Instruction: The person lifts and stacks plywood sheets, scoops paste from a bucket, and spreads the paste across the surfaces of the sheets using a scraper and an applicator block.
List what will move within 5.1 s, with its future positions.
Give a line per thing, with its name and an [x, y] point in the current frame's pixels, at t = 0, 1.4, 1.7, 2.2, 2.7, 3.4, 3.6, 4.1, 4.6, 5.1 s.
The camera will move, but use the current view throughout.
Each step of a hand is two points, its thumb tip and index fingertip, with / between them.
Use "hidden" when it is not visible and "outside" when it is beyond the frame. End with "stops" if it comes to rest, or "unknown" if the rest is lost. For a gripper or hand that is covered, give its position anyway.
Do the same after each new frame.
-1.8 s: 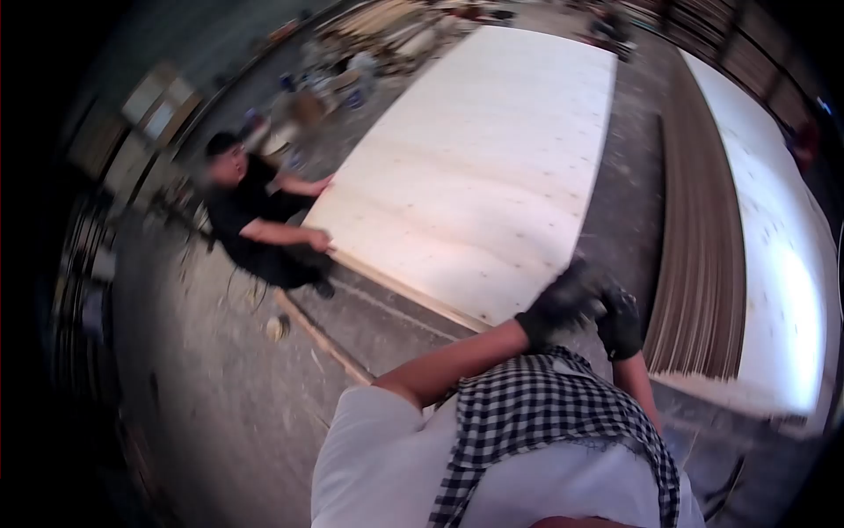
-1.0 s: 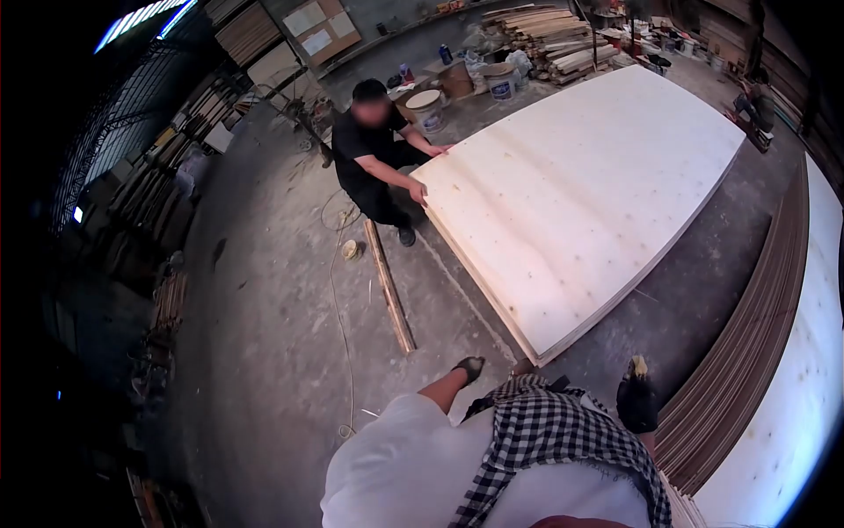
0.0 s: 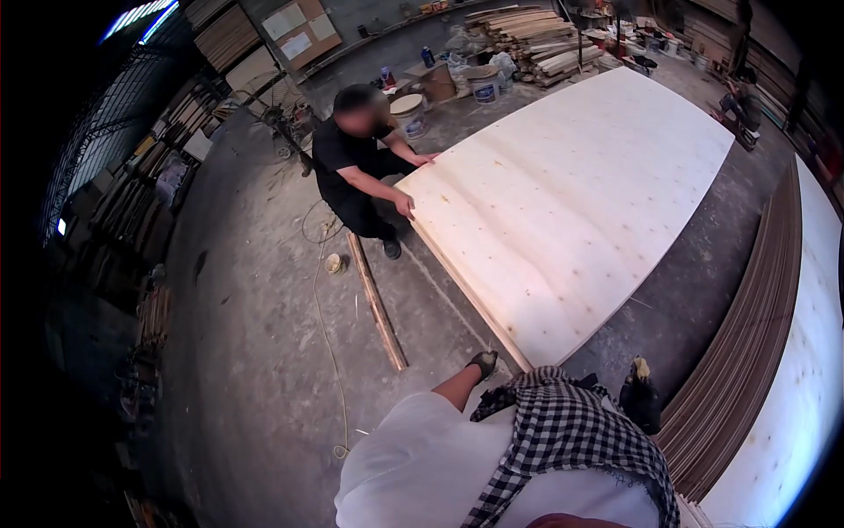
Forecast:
large pale plywood sheet: [574, 187] [574, 187] [574, 187] [574, 187] [574, 187] [590, 181] [598, 182] [622, 201] [635, 210] [656, 214]
applicator block with yellow paste: [641, 368] [633, 356] [626, 354] [593, 354] [584, 396] [608, 403] [624, 412] [682, 421] [674, 428] [669, 417]
small metal scraper: hidden hidden hidden hidden hidden [494, 326] [496, 319] [549, 352] [532, 370] [510, 391]
left hand: [495, 352]/[494, 361] [495, 348]/[495, 358] [496, 343]/[498, 352] [493, 354]/[494, 364] [503, 316]/[510, 322] [497, 319]/[502, 331] [500, 308]/[504, 320] [550, 343]/[557, 351] [595, 368]/[600, 373] [519, 389]/[519, 403]
right hand: [628, 384]/[634, 369] [643, 363]/[628, 359] [638, 360]/[622, 359] [602, 354]/[590, 353] [584, 401]/[580, 395] [620, 404]/[606, 402] [635, 414]/[620, 413] [691, 423]/[681, 420] [674, 437]/[668, 432] [674, 426]/[669, 421]

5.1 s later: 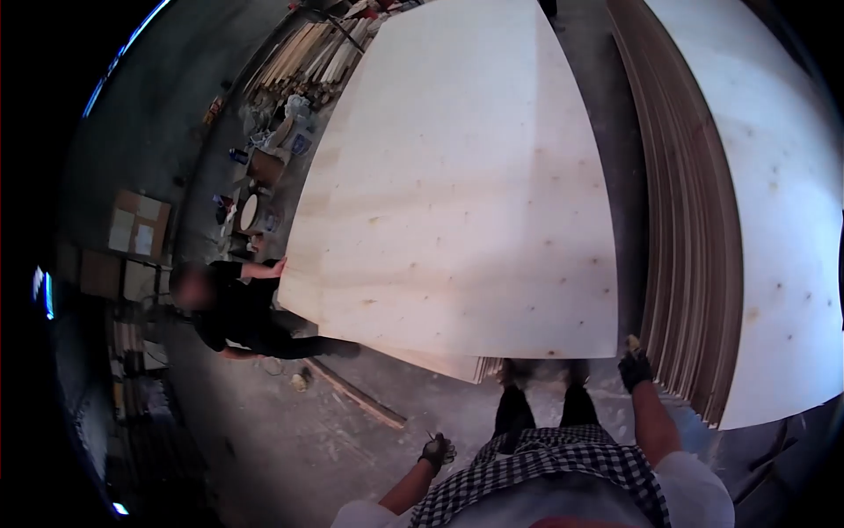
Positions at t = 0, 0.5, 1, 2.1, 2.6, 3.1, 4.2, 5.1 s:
large pale plywood sheet: [462, 158] [483, 171] [464, 178] [521, 160] [511, 83] outside [782, 221] [782, 221]
applicator block with yellow paste: [632, 343] hidden hidden hidden hidden [639, 356] [701, 302] [719, 289]
small metal scraper: [433, 438] [418, 436] hidden hidden hidden hidden [634, 316] [634, 280]
left hand: [441, 431]/[449, 442] [430, 432]/[438, 442] [374, 345]/[389, 341] [383, 351]/[397, 348] [330, 515]/[337, 482] unknown
right hand: [643, 350]/[635, 346] [612, 354]/[608, 356] [628, 373]/[628, 375] [677, 402]/[676, 403] [633, 373]/[630, 369] [647, 359]/[638, 359] [689, 342]/[693, 324] [716, 321]/[711, 316]

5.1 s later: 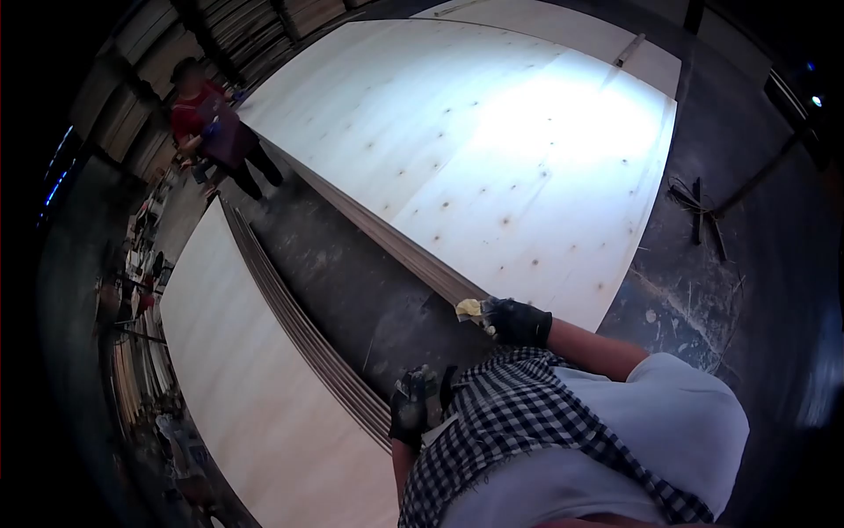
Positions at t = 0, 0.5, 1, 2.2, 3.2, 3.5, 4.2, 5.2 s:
applicator block with yellow paste: [468, 310] [517, 385] [682, 332] [577, 262] [539, 354] [632, 311] [747, 192] [656, 77]
small metal scraper: [404, 389] [423, 443] [594, 344] [501, 390] [484, 345] [516, 277] [718, 209] [627, 107]
left hand: [418, 377]/[426, 371] [438, 437]/[450, 439] [590, 359]/[584, 351] [491, 404]/[489, 399] [474, 354]/[471, 350] [510, 284]/[505, 288] [718, 200]/[715, 199] [624, 107]/[620, 106]
right hand: [489, 328]/[486, 327] [536, 408]/[534, 399] [696, 332]/[686, 341] [589, 252]/[584, 251] [558, 357]/[549, 348] [650, 316]/[644, 309] [756, 200]/[752, 190] [660, 79]/[658, 80]

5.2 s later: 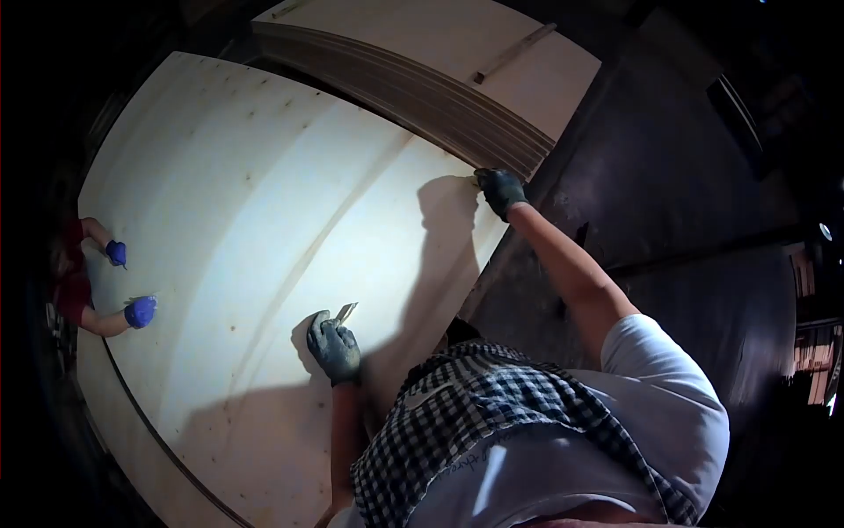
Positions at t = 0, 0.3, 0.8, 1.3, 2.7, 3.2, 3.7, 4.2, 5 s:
applicator block with yellow paste: [476, 178] [432, 334] [400, 198] [456, 266] outside outside outside outside outside
small metal scraper: [344, 314] [319, 297] [326, 332] [355, 261] outside outside outside outside outside
left hand: [330, 324]/[327, 317] [315, 304]/[308, 298] [319, 355]/[318, 350] [344, 278]/[343, 276] outside outside outside outside outside
right hand: [482, 185]/[479, 183] [447, 311]/[436, 304] [407, 199]/[401, 199] [464, 269]/[451, 263] outside outside outside outside outside

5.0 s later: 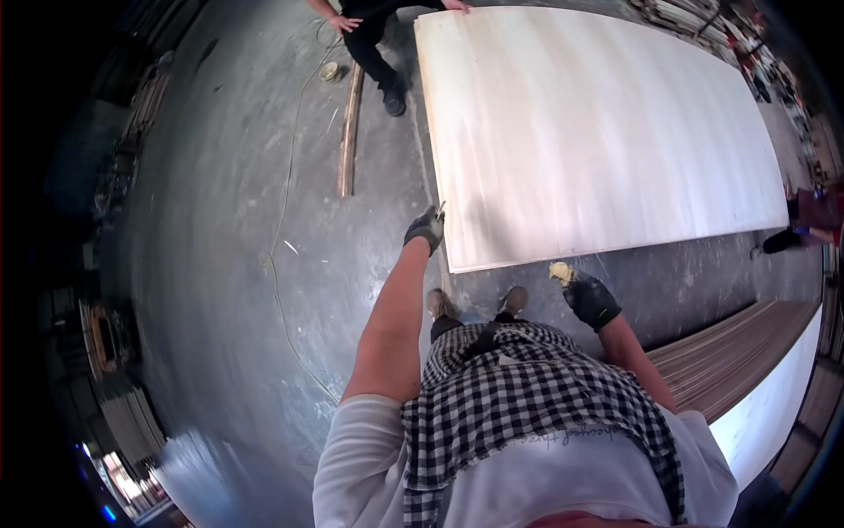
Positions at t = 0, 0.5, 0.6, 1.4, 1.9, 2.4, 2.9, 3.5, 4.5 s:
large pale plywood sheet: [607, 132] [576, 106] [567, 103] [569, 126] [609, 172] [645, 214] [645, 209] [721, 292] hidden
applicator block with yellow paste: [562, 273] [550, 263] [524, 263] [472, 283] [464, 327] hidden hidden hidden hidden
left hand: [441, 217]/[432, 213] [439, 224]/[436, 229] [434, 218]/[433, 224] [434, 203]/[435, 211] [434, 207]/[437, 217] [500, 321]/[492, 333] [490, 173]/[506, 182] [580, 174]/[576, 187] unknown
right hand: [569, 292]/[567, 284] [550, 279]/[552, 273] [522, 275]/[528, 278] [479, 290]/[471, 289] [468, 337]/[459, 331] [551, 414]/[550, 402] [567, 450]/[561, 448] [604, 509]/[595, 505] [587, 419]/[579, 411]

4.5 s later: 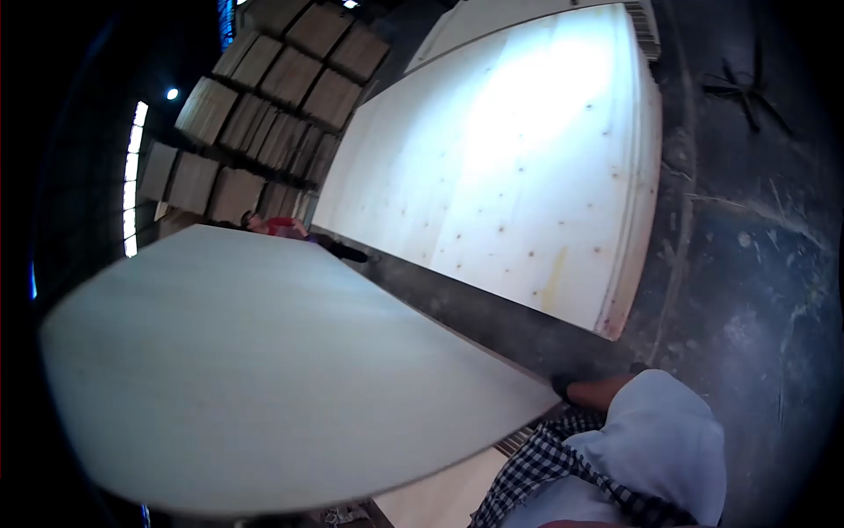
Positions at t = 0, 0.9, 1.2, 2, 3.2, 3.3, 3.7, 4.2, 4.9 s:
large pale plywood sheet: [270, 356] [464, 197] [470, 173] [492, 130] [481, 197] [482, 202] [495, 183] [509, 175] [509, 175]
applicator block with yellow paste: hidden [633, 350] [601, 231] [566, 169] [580, 249] [580, 273] [575, 298] [590, 203] [591, 264]
small metal scraper: hidden [467, 404] hidden hidden hidden hidden [543, 386] [543, 333] [590, 263]
left hand: [242, 436]/[245, 378] [477, 398]/[493, 394] [525, 354]/[554, 353] [533, 312]/[546, 320] [560, 375]/[562, 367] [549, 380]/[555, 375] [547, 381]/[555, 380] [545, 340]/[548, 340] [588, 271]/[590, 272]
right hand: [549, 377]/[554, 383] [641, 357]/[634, 356] [621, 235]/[609, 234] [583, 177]/[578, 170] [596, 253]/[585, 250] [594, 271]/[582, 269] [586, 288]/[579, 286] [599, 192]/[598, 193] [595, 265]/[597, 259]

